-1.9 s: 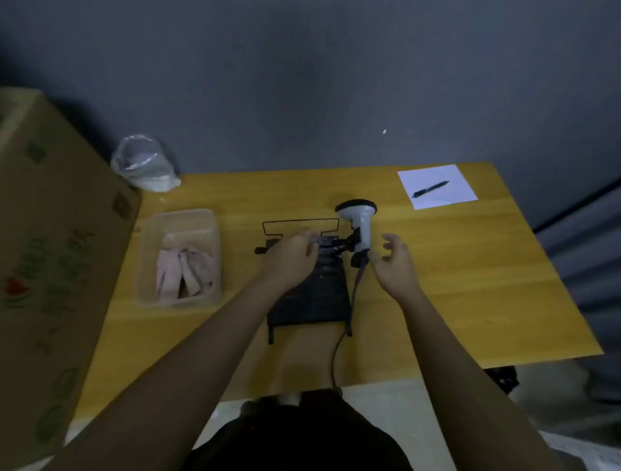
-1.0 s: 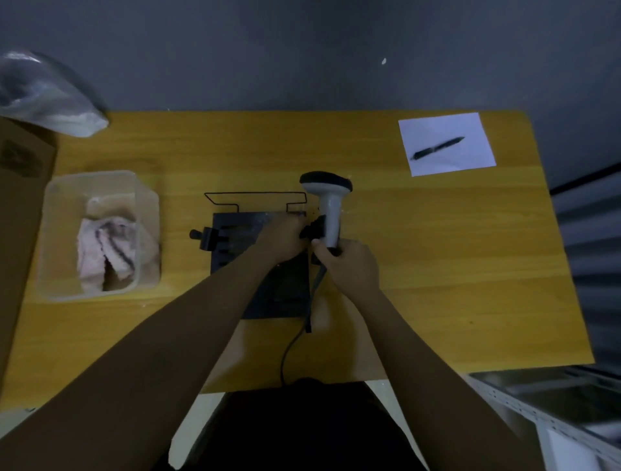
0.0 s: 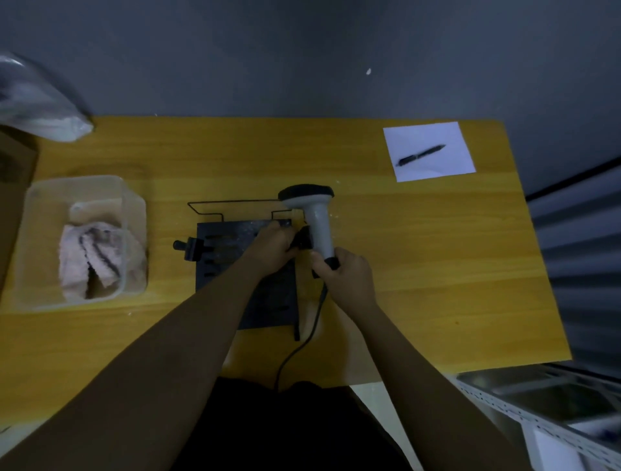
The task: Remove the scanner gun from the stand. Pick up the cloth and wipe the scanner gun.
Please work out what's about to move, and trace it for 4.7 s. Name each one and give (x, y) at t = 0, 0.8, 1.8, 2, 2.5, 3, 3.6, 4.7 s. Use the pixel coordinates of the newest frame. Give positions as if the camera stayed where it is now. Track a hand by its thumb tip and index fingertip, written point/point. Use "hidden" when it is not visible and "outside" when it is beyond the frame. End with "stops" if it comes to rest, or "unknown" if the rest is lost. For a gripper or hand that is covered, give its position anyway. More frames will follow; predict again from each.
grey and black barcode scanner gun: (316, 218) (271, 166) outside outside outside (11, 168) (98, 181) outside
pink cloth: (97, 258) (97, 258) (97, 258) (97, 258) (97, 258) (97, 258) (97, 257) outside
left hand: (296, 249)/(292, 247) (246, 216)/(237, 187) outside outside outside outside/(2, 218) (63, 244)/(70, 239) outside
right hand: (313, 254)/(328, 275) (277, 211)/(284, 242) outside outside outside (30, 211)/(57, 251) (106, 208)/(124, 239) outside

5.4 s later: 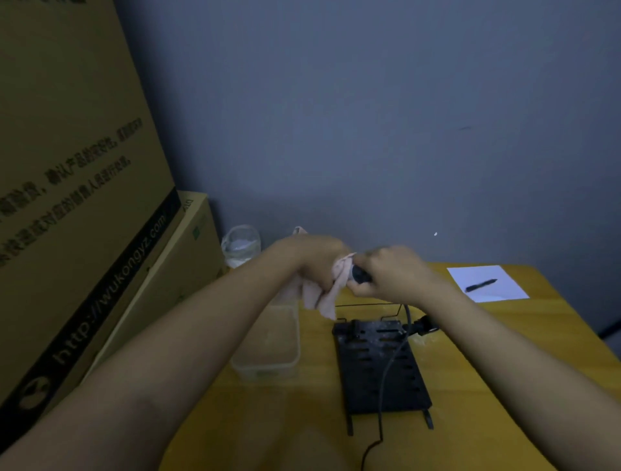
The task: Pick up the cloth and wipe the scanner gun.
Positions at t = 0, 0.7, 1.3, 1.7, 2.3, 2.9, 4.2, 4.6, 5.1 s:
grey and black barcode scanner gun: (340, 268) (312, 260) (347, 261) (297, 296) (274, 303) (304, 276) (313, 245) (321, 241) (311, 241)
pink cloth: (328, 285) (339, 255) (334, 358) (313, 363) (314, 345) (315, 314) (346, 313) (326, 287) (348, 314)
left hand: (332, 286)/(336, 273) (333, 283)/(350, 257) (339, 278)/(343, 288) (311, 294)/(311, 302) (280, 306)/(285, 307) (313, 286)/(320, 288) (314, 248)/(322, 249) (325, 254)/(332, 247) (312, 247)/(318, 244)
right hand: (353, 281)/(372, 279) (353, 272)/(366, 286) (363, 285)/(382, 303) (339, 303)/(335, 323) (314, 335)/(315, 343) (321, 311)/(316, 287) (359, 249)/(335, 273) (332, 245)/(319, 249) (348, 287)/(339, 287)

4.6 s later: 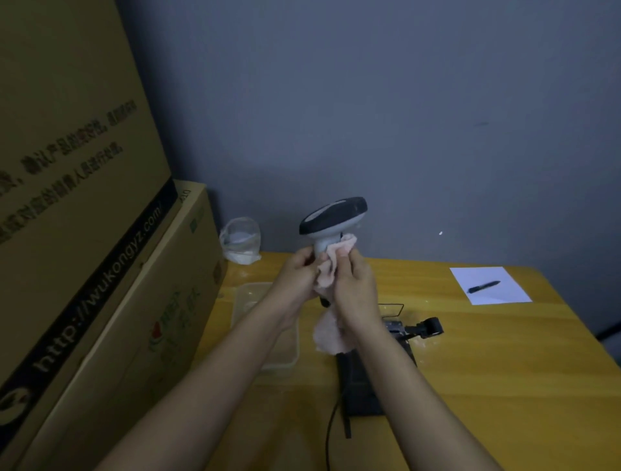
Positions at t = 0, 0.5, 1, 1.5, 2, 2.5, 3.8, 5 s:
grey and black barcode scanner gun: (328, 243) (317, 241) (307, 235) (311, 228) (319, 225) (333, 219) (339, 216) (332, 236)
pink cloth: (332, 291) (353, 319) (330, 330) (317, 308) (343, 305) (339, 303) (338, 313) (367, 205)
left hand: (331, 256)/(339, 249) (318, 248)/(323, 244) (306, 241)/(314, 238) (316, 237)/(322, 237) (330, 231)/(336, 234) (343, 232)/(346, 234) (345, 236)/(350, 229) (338, 246)/(341, 235)
right hand: (340, 247)/(324, 250) (354, 292)/(344, 291) (341, 286)/(331, 292) (328, 260)/(316, 268) (366, 251)/(347, 260) (366, 242)/(352, 253) (366, 250)/(348, 269) (364, 220)/(356, 203)

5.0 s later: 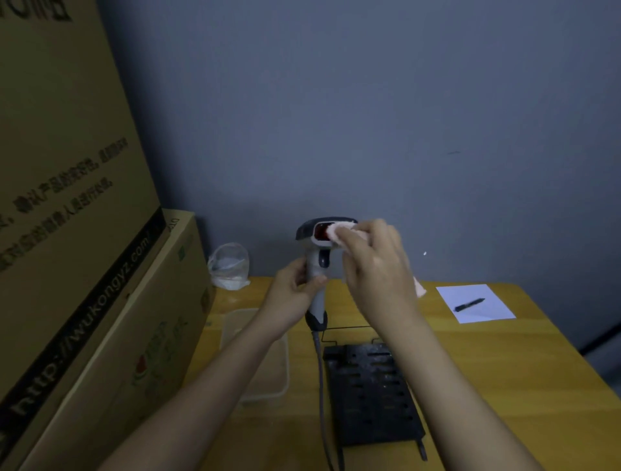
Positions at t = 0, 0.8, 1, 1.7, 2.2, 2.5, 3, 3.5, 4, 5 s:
grey and black barcode scanner gun: (318, 262) (303, 259) (302, 258) (307, 255) (307, 253) (300, 250) (304, 250) (305, 262) (310, 264) (336, 262)
pink cloth: (349, 233) (355, 232) (341, 291) (325, 251) (341, 248) (357, 248) (359, 222) (355, 249) (341, 243) (386, 347)
left hand: (324, 271)/(327, 260) (311, 264)/(308, 245) (312, 266)/(312, 251) (316, 268)/(321, 257) (316, 261)/(311, 246) (308, 259)/(300, 238) (315, 260)/(310, 240) (315, 273)/(312, 258) (321, 272)/(317, 257) (341, 273)/(347, 259)
right hand: (347, 247)/(339, 231) (352, 239)/(345, 238) (323, 244)/(310, 234) (336, 245)/(334, 224) (349, 235)/(339, 217) (363, 240)/(351, 235) (370, 229)/(357, 221) (355, 239)/(348, 232) (350, 254)/(343, 237) (375, 279)/(359, 276)

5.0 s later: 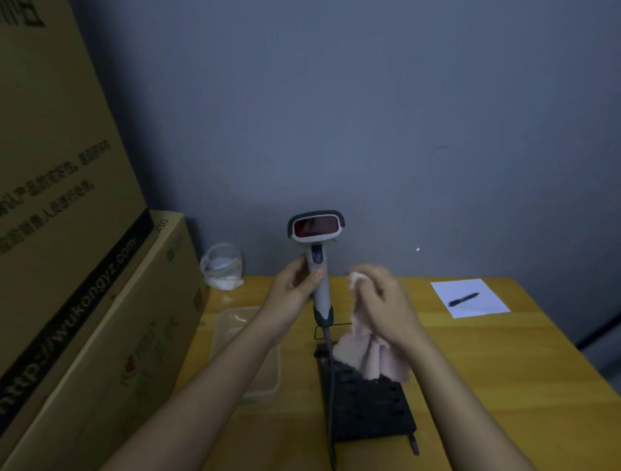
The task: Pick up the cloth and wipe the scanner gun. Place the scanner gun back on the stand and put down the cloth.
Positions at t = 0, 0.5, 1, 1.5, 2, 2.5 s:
grey and black barcode scanner gun: (317, 258) (379, 263) (433, 293) (432, 316) (419, 319) (411, 327)
pink cloth: (367, 342) (401, 342) (479, 370) (460, 387) (446, 385) (443, 401)
left hand: (323, 269)/(328, 256) (384, 276)/(387, 272) (432, 305)/(436, 307) (404, 358)/(399, 345) (395, 357)/(392, 346) (393, 353)/(395, 351)
right hand: (355, 275)/(341, 272) (373, 295)/(380, 299) (448, 322)/(445, 323) (439, 338)/(447, 349) (425, 341)/(436, 353) (414, 349)/(421, 352)

